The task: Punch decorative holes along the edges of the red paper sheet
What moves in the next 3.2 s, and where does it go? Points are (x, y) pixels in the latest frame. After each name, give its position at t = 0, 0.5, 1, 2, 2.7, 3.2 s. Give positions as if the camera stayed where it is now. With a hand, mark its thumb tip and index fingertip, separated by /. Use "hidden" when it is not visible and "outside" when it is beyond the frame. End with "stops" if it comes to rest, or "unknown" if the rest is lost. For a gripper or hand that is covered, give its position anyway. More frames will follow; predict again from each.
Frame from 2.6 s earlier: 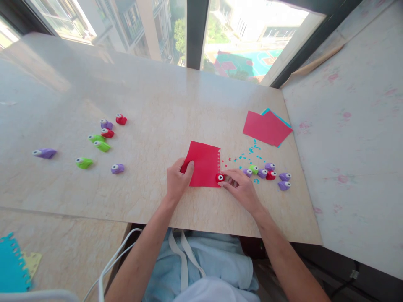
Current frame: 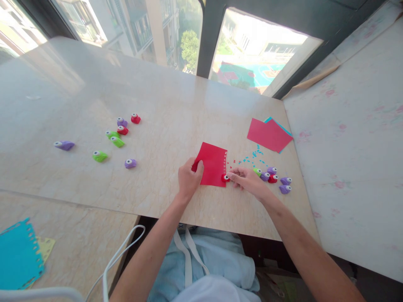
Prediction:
right hand: (227, 175)/(229, 178) (225, 176)/(229, 178) (225, 175)/(235, 178) (224, 176)/(236, 182) (233, 172)/(237, 180) (227, 182)/(225, 177)

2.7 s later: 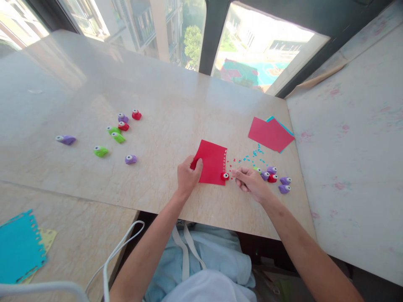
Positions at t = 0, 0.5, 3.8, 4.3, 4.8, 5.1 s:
red craft punch: (225, 176) (228, 178) (252, 178) stops
green craft punch: (118, 138) (118, 138) (115, 136) (214, 152) (235, 181) (232, 181)
right hand: (232, 170)/(236, 178) (226, 180)/(225, 175) (113, 141)/(114, 140) (210, 157)/(214, 149) (236, 185)/(235, 180) (233, 183)/(230, 178)

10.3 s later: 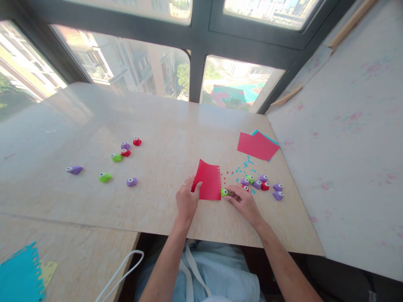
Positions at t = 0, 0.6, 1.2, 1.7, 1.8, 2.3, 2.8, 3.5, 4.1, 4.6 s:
left hand: (199, 183)/(196, 177) (194, 187)/(194, 186) (196, 187)/(196, 185) (196, 187)/(196, 186) (196, 187)/(196, 186) (196, 186)/(196, 185) (196, 185)/(196, 185) (197, 184)/(196, 184) (199, 183)/(198, 182) (201, 181)/(199, 182)

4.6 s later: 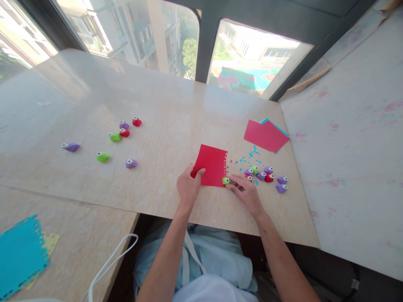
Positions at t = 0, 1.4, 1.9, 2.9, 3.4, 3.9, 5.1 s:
right hand: (228, 184)/(226, 177) (229, 184)/(226, 176) (228, 185)/(226, 175) (227, 184)/(226, 178) (227, 184)/(226, 178) (227, 184)/(227, 177) (226, 177)/(235, 188)

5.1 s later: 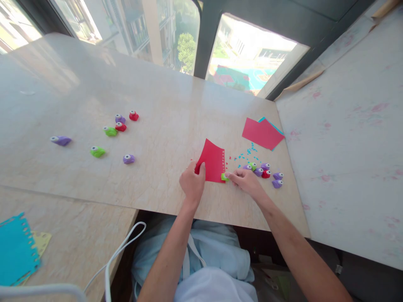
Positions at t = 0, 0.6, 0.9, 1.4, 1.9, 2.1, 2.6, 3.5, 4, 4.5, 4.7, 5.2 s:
green craft punch: (224, 177) (224, 178) (224, 178) (225, 178) (225, 178) (230, 177) (239, 170) (239, 173) stops
green craft punch: (98, 152) (98, 152) (98, 152) (98, 152) (98, 152) (98, 152) (98, 152) (98, 152) (98, 152) (98, 152) (98, 157) (100, 167)
right hand: (226, 173)/(235, 183) (225, 174)/(233, 184) (225, 174)/(233, 184) (230, 173)/(234, 183) (227, 181)/(225, 174) (232, 178)/(231, 174) (240, 172)/(240, 168) (214, 178)/(212, 172) (145, 161)/(144, 160) (100, 159)/(91, 154) (99, 164)/(89, 164) (92, 171)/(95, 167)

